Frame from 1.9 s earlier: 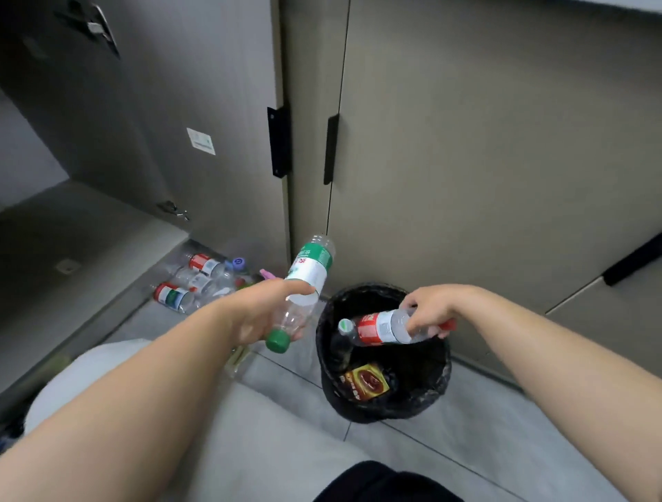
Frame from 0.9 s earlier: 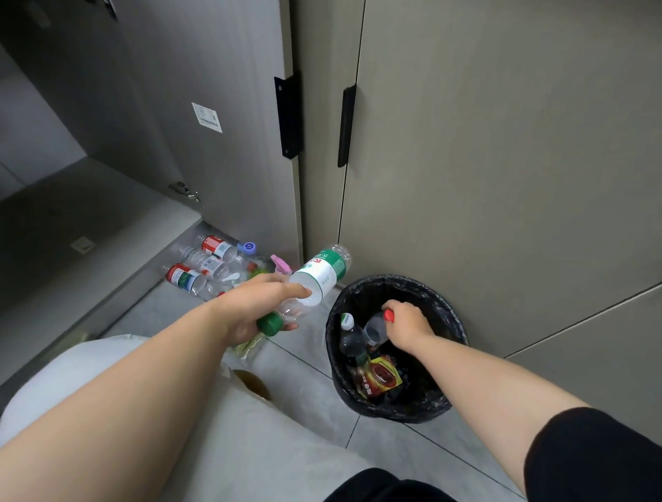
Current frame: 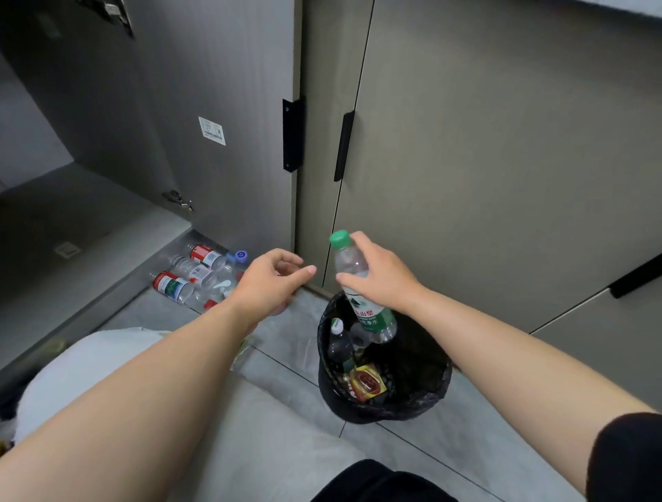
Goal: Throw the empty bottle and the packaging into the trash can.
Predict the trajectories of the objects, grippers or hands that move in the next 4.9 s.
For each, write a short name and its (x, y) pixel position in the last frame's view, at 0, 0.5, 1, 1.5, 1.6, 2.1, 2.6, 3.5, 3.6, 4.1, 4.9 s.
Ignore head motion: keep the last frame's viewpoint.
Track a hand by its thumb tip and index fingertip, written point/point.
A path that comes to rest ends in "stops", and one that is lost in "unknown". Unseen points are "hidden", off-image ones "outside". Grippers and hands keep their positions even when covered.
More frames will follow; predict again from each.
clear bottle with green label and green cap: (363, 291) (398, 345) (383, 344) hidden hidden hidden hidden hidden hidden hidden (383, 335)
clear bottle with red-green label and red cap: (179, 290) (179, 290) (179, 290) (179, 290) (179, 290) (179, 290) (128, 307) (97, 336) (95, 331) (100, 251) (307, 283)
clear bottle with white-orange label and white cap: (197, 273) (197, 273) (197, 273) (197, 273) (197, 273) (197, 273) (197, 273) (183, 283) (174, 286) (199, 253) (388, 358)
left hand: (314, 269)/(305, 266) (296, 292)/(298, 296) (298, 297)/(298, 297) (244, 274)/(240, 280) (179, 265)/(179, 271) (119, 321)/(128, 321) (122, 312)/(115, 326) (125, 323)/(127, 331) (129, 323)/(125, 328) (143, 257)/(146, 255) (314, 299)/(304, 287)
right hand: (336, 276)/(343, 247) (399, 335)/(402, 316) (397, 338)/(399, 321) (283, 261)/(281, 258) (242, 266)/(237, 264) (180, 313)/(185, 289) (141, 322)/(164, 305) (176, 293)/(195, 264) (159, 289)/(187, 270) (199, 251)/(211, 248) (399, 361)/(395, 345)

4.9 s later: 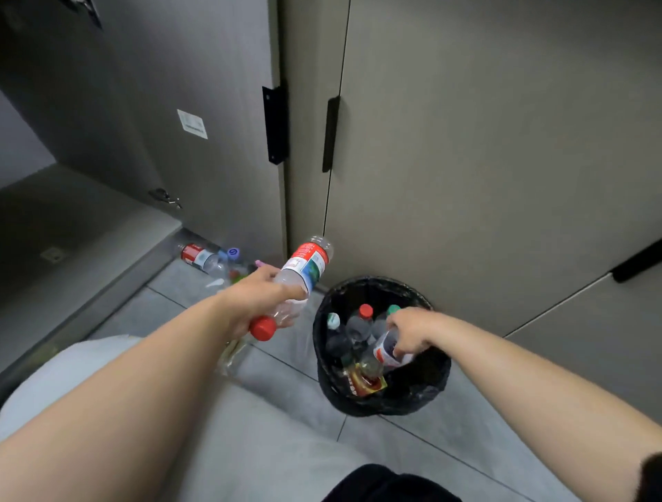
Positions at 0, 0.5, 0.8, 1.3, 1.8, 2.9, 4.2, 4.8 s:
clear bottle with red-green label and red cap: (296, 282) (305, 281) (312, 270) (318, 271) (365, 371) hidden hidden hidden
clear bottle with red-green label and red cap: (204, 259) (204, 259) (204, 259) (204, 259) (204, 259) (204, 259) (152, 329) (156, 332)
clear bottle with blue label: (227, 253) (227, 253) (227, 253) (227, 253) (227, 253) (227, 253) (210, 248) (196, 263)
left hand: (306, 296)/(296, 284) (304, 292)/(302, 279) (305, 272)/(297, 255) (306, 254)/(303, 248) (296, 267)/(301, 269) (116, 277)/(124, 280) (136, 320)/(126, 323) (135, 321)/(132, 326)
right hand: (397, 355)/(393, 339) (406, 351)/(401, 333) (377, 311)/(386, 295) (293, 268)/(289, 242) (362, 362)/(367, 348) (200, 277)/(192, 276) (186, 274)/(199, 251) (196, 281)/(203, 251)

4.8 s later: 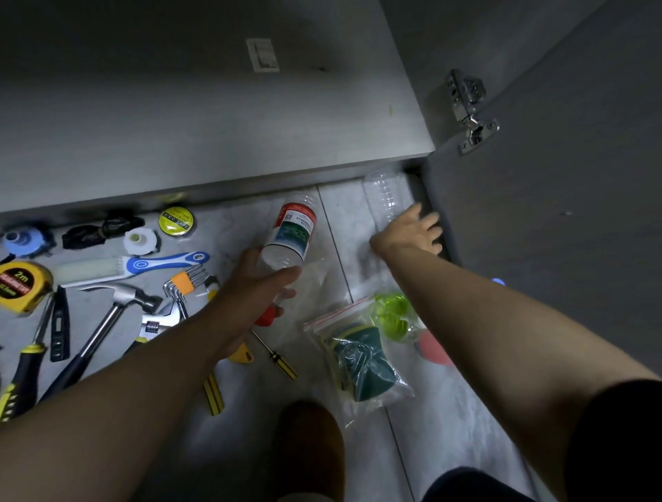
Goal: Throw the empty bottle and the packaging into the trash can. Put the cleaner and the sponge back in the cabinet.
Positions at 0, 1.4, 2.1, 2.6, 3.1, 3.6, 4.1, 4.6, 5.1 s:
clear bottle with red-green label and red cap: (286, 252) outside outside outside outside outside outside outside hidden
clear bottle with blue label: (395, 214) outside outside outside outside outside outside outside hidden
pink spray bottle: (433, 349) (433, 349) (433, 349) (433, 349) (433, 349) (433, 349) (433, 349) (433, 349) (464, 358)
left hand: (300, 268)/(283, 251) outside outside unknown

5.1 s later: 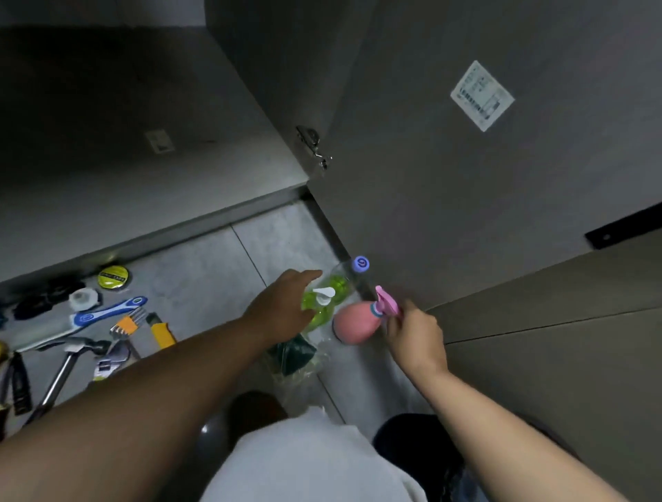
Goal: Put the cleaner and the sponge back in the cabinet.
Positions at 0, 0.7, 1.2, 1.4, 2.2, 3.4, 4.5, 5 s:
pink spray bottle: (361, 320) (311, 187) (295, 203) stops
green soap pump bottle: (317, 306) (292, 278) (240, 261) (241, 261) (281, 250) (307, 240) stops
blue-capped bottle of green liquid: (344, 281) (344, 281) (344, 281) (344, 281) (344, 281) (336, 278) (313, 255) (313, 255)
plastic bag of sponges: (294, 356) (294, 356) (294, 356) (294, 356) (294, 356) (289, 350) (280, 345) (262, 318)
left hand: (316, 312)/(320, 272) (290, 254)/(290, 249) (235, 237)/(234, 234) (238, 240)/(237, 236) (251, 244)/(252, 232) (278, 353)/(262, 315) (274, 331)/(276, 335) (256, 306)/(266, 305)
right hand: (390, 308)/(398, 315) (352, 169)/(355, 176) (312, 183)/(320, 185) (311, 188)/(315, 179) (269, 252)/(292, 236) (312, 296)/(337, 298) (275, 326)/(281, 336) (281, 305)/(266, 312)

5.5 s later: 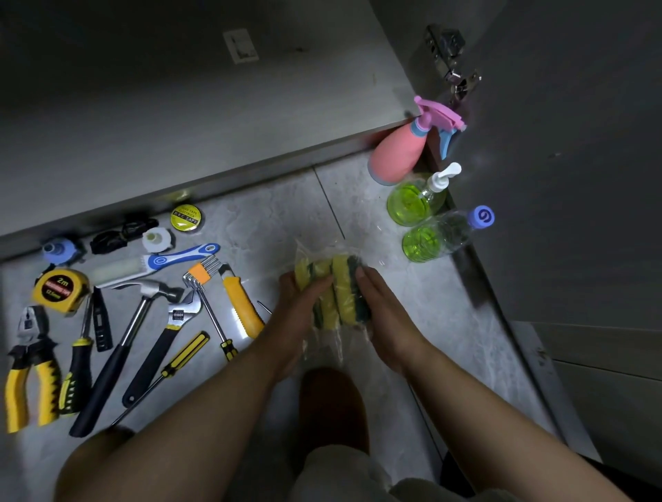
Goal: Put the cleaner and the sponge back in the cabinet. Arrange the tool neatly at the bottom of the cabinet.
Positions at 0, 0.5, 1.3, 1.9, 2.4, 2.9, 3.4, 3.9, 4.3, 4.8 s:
plastic bag of sponges: (331, 292) (326, 285) (352, 213) (356, 177) (353, 185) stops
tape roll with yellow label: (186, 217) (186, 217) (186, 217) (186, 217) (186, 217) (186, 217) (184, 218) (182, 220) (210, 222) (278, 229)
bundled black cable: (123, 234) (123, 234) (123, 234) (123, 234) (123, 234) (123, 234) (123, 234) (125, 229) (122, 227) (108, 250)
left hand: (333, 273)/(316, 268) (319, 253)/(310, 258) (357, 208)/(352, 210) (280, 276)/(280, 257) (100, 350)/(102, 341) (40, 389)/(52, 355) (67, 300)/(69, 252) (122, 275)/(122, 240) (113, 260)/(127, 252) (87, 269)/(105, 270)
right hand: (355, 270)/(341, 265) (346, 271)/(338, 259) (362, 228)/(348, 227) (363, 170)/(352, 196) (293, 265)/(309, 269) (218, 326)/(221, 305) (172, 255)/(146, 223) (212, 260)/(178, 215) (202, 248)/(182, 211) (286, 249)/(271, 248)

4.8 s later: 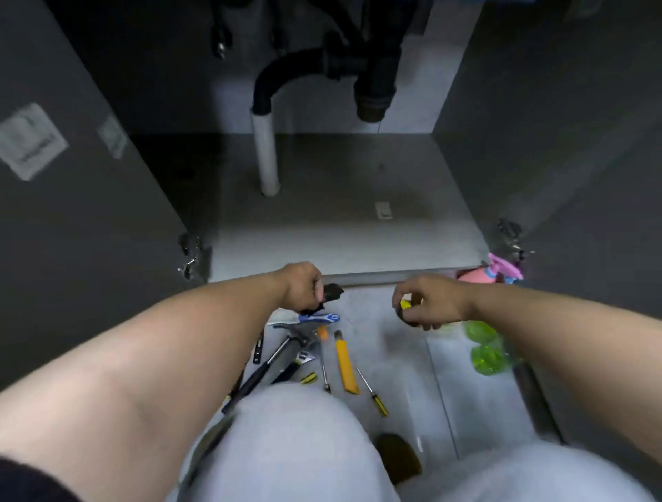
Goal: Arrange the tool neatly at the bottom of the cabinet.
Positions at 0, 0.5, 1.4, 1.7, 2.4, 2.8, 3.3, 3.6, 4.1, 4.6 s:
tape roll with yellow label: (405, 305) (500, 375) (463, 354) stops
bundled black cable: (326, 295) (446, 337) (407, 362) (420, 362) (448, 356) (445, 348) stops
small blue plastic fitting: (257, 295) (257, 295) (257, 295) (257, 295) (257, 295) (257, 295) (262, 298) (269, 302) (354, 331) (381, 351)
small white plastic fitting: (307, 303) (307, 303) (307, 303) (307, 303) (307, 303) (307, 303) (325, 306) (335, 308) (423, 374) (402, 330)
left hand: (317, 301)/(323, 303) (444, 348)/(444, 339) (403, 372)/(407, 364) (417, 378)/(414, 372) (338, 373)/(343, 365) (272, 321)/(276, 300) (257, 305)/(263, 298) (264, 302)/(266, 301) (356, 329)/(352, 325) (382, 349)/(375, 347)
right hand: (410, 315)/(401, 313) (493, 389)/(509, 380) (451, 368)/(472, 349) (417, 369)/(413, 376) (444, 371)/(457, 363) (337, 341)/(328, 322) (320, 320)/(311, 300) (338, 311)/(338, 303) (428, 372)/(430, 376) (410, 332)/(407, 331)

